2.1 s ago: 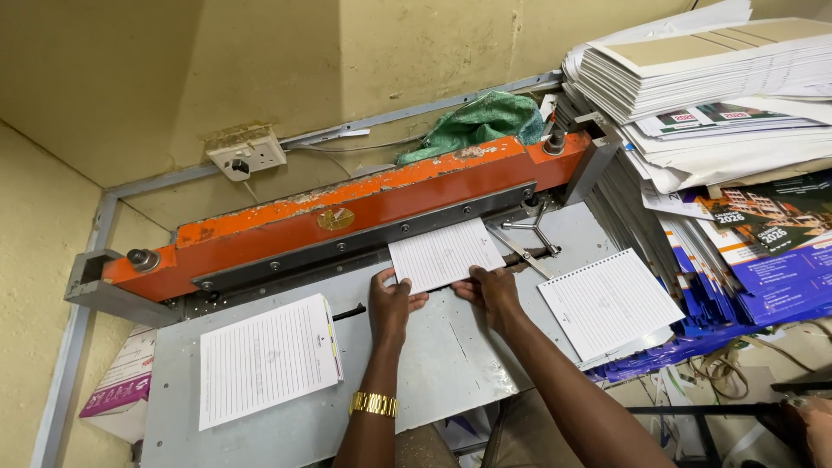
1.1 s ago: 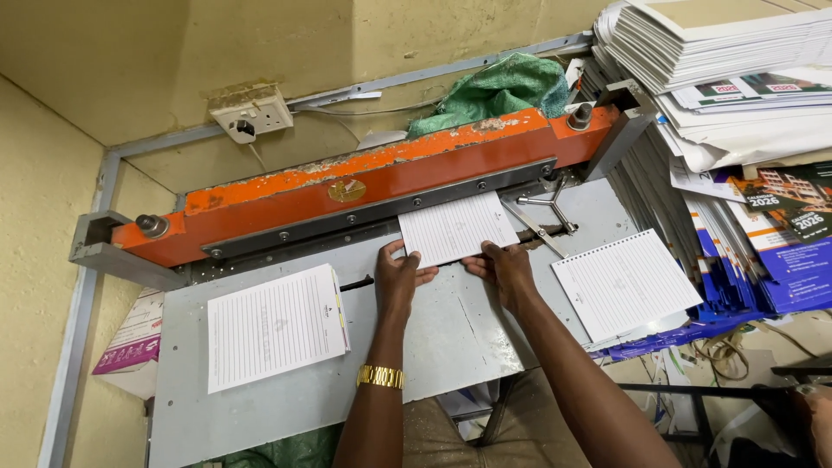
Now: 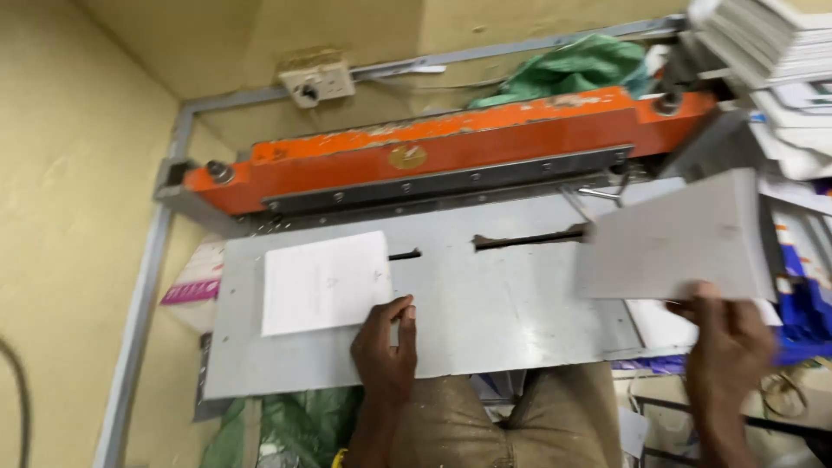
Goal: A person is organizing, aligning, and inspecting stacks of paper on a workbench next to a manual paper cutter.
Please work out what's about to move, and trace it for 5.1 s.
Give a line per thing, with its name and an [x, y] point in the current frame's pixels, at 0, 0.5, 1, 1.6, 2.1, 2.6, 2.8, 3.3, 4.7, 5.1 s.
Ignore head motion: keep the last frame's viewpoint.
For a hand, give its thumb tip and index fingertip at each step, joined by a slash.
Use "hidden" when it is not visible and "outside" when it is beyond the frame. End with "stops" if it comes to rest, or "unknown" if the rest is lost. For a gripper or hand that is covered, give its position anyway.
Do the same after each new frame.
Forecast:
bundle of lined sheets: [676, 242] [681, 294] stops
bundle of lined sheets: [326, 282] [326, 282] [321, 285] [323, 279] [320, 277] [478, 329] [485, 320] [497, 308] [513, 217] [512, 217]
left hand: [409, 312]/[409, 299] [344, 326]/[337, 320] [336, 317]/[335, 316] [337, 314]/[339, 310] [284, 350]/[281, 338] [422, 337]/[422, 307] [436, 325]/[439, 310] [455, 289]/[447, 286] [463, 235]/[453, 225] [461, 235]/[452, 224]
right hand: [705, 283]/[693, 304] [633, 340]/[628, 311] [468, 352]/[455, 331] [406, 272]/[400, 279] [355, 280]/[345, 276] [518, 332]/[516, 303] [519, 326]/[521, 319] [542, 331]/[533, 313] [541, 232]/[535, 239] [538, 232]/[534, 239]

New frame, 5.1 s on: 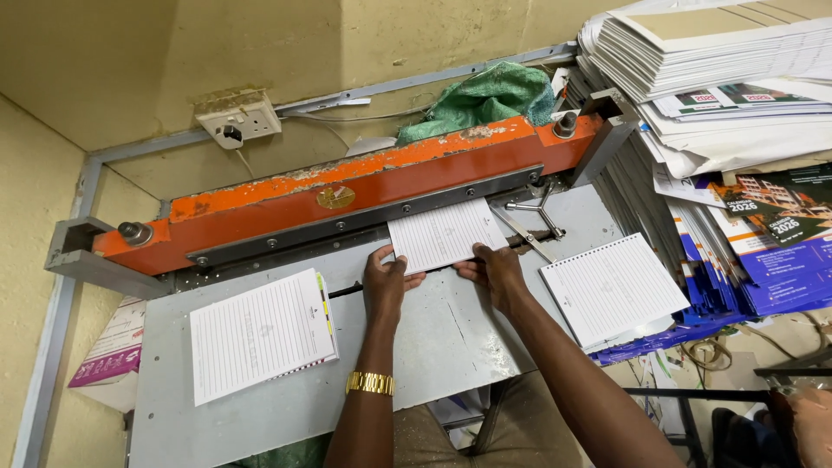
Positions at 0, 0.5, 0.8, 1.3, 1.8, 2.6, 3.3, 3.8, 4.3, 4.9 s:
bundle of lined sheets: [447, 235] [446, 236] [446, 237] [459, 250] [610, 290] [621, 291] stops
bundle of lined sheets: [261, 335] [261, 335] [261, 335] [261, 335] [261, 335] [274, 339] [433, 337] [448, 262] [448, 237] [448, 234]
left hand: [400, 259]/[392, 249] [400, 259]/[391, 248] [400, 260]/[391, 248] [403, 279]/[400, 270] [286, 368]/[286, 365] [190, 439]/[200, 424] [383, 349]/[378, 341] [413, 261]/[393, 263] [400, 262]/[391, 253] [400, 257]/[392, 248]
right hand: [474, 246]/[472, 253] [475, 247]/[474, 253] [475, 248]/[472, 253] [496, 251]/[495, 264] [621, 345]/[609, 322] [303, 335]/[302, 333] [463, 341]/[460, 337] [483, 285]/[477, 293] [477, 253]/[472, 256] [476, 250]/[469, 256]

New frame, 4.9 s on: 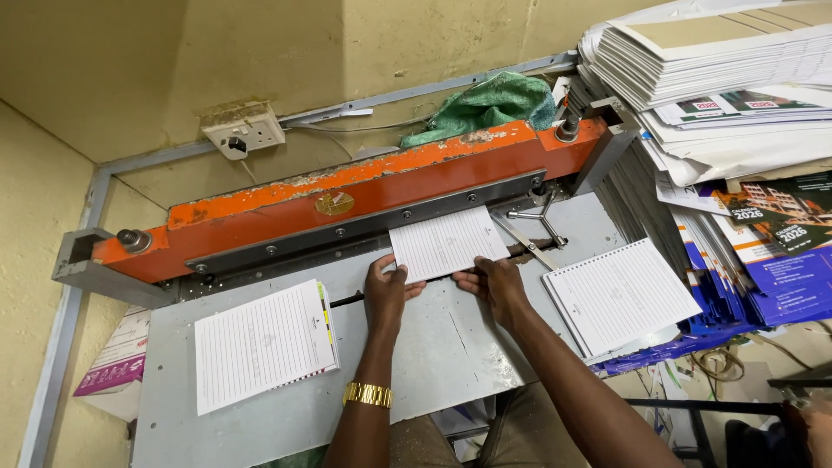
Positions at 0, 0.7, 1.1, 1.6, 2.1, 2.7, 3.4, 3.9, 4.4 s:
bundle of lined sheets: [449, 244] [447, 245] [449, 244] [545, 267] [617, 292] [625, 291] stops
bundle of lined sheets: [263, 346] [263, 346] [263, 346] [263, 346] [263, 346] [254, 343] [401, 374] [435, 344] [455, 258]
left hand: [400, 267]/[393, 258] [399, 269]/[392, 258] [400, 269]/[391, 257] [374, 349]/[373, 332] [284, 379]/[280, 379] [271, 373]/[267, 367] [338, 391]/[353, 380] [387, 341]/[385, 332] [411, 265]/[407, 269]
right hand: [477, 260]/[470, 266] [476, 260]/[470, 265] [476, 258]/[470, 265] [581, 281]/[578, 298] [628, 351]/[613, 320] [318, 322]/[315, 334] [448, 366]/[438, 351] [478, 357]/[472, 353] [487, 280]/[481, 287]

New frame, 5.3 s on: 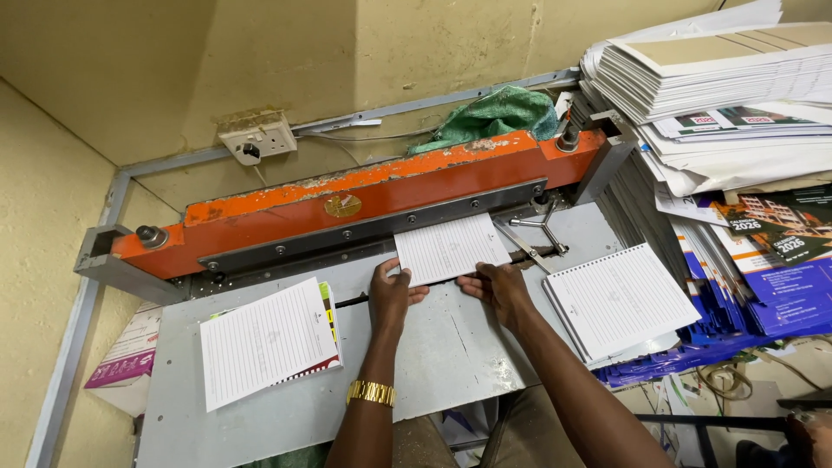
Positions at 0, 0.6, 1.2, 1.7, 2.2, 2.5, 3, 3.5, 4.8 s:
bundle of lined sheets: [452, 248] [452, 248] [453, 250] [452, 253] [627, 289] stops
bundle of lined sheets: [268, 342] [268, 342] [268, 342] [268, 342] [268, 342] [267, 339] [269, 337] [258, 333] [431, 360]
left hand: [404, 271]/[398, 262] [403, 272]/[395, 262] [402, 271]/[396, 261] [404, 280]/[396, 272] [292, 379]/[287, 375] [289, 374]/[286, 373] [286, 375]/[286, 372] [242, 408]/[244, 395] [383, 373]/[382, 361]
right hand: [478, 267]/[472, 270] [477, 266]/[471, 271] [478, 265]/[472, 269] [488, 265]/[486, 271] [633, 356]/[620, 321] [605, 351]/[598, 319] [354, 356]/[343, 364] [289, 325]/[290, 321] [464, 362]/[480, 372]

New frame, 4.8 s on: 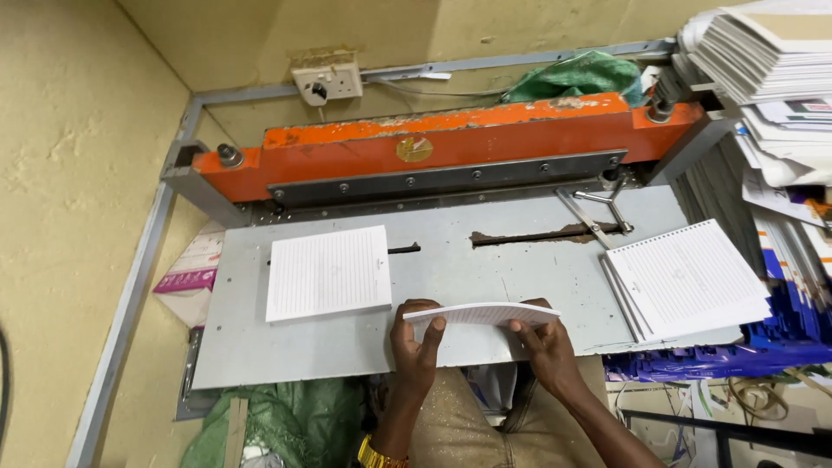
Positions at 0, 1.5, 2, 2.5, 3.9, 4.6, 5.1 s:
bundle of lined sheets: [481, 313] [513, 209] [513, 210] [513, 209] [695, 280] stops
bundle of lined sheets: [329, 272] [329, 272] [329, 272] [329, 272] [329, 272] [325, 269] [410, 331]
left hand: [438, 315]/[436, 304] [465, 226]/[455, 216] [465, 226]/[455, 215] [464, 225]/[454, 214] [358, 306]/[356, 298] [339, 295]/[340, 289] [335, 338]/[357, 322]
right hand: [514, 320]/[527, 333] [542, 229]/[530, 236] [540, 229]/[529, 236] [540, 228]/[529, 236] [708, 346]/[679, 306] [394, 252]/[383, 269] [447, 311]/[439, 317]

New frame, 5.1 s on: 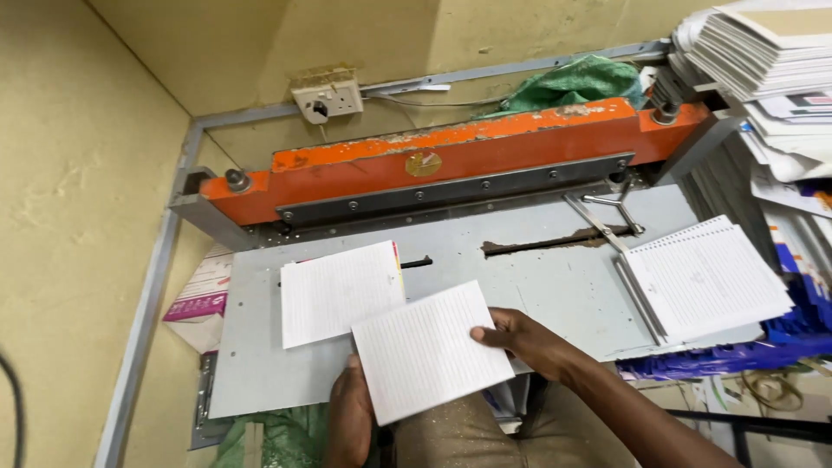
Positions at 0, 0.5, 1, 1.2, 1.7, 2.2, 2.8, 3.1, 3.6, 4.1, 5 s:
bundle of lined sheets: [432, 351] [507, 318] [524, 262] [523, 239] [527, 221] [532, 219] [532, 219] [532, 217] [533, 219] [563, 238] [700, 290]
left hand: [358, 364]/[376, 345] [461, 323]/[452, 311] [477, 255]/[471, 255] [490, 233]/[460, 235] [476, 242]/[464, 235] [480, 240]/[468, 230] [479, 241]/[468, 230] [479, 242]/[467, 230] [479, 242]/[467, 230] [486, 271]/[475, 256] [360, 321]/[363, 321]
right hand: [470, 331]/[462, 336] [549, 328]/[537, 326] [561, 292]/[552, 304] [557, 262]/[546, 267] [557, 241]/[548, 244] [558, 239]/[548, 244] [557, 238]/[546, 245] [557, 238]/[546, 246] [556, 239]/[545, 245] [609, 249]/[602, 261] [543, 321]/[527, 312]

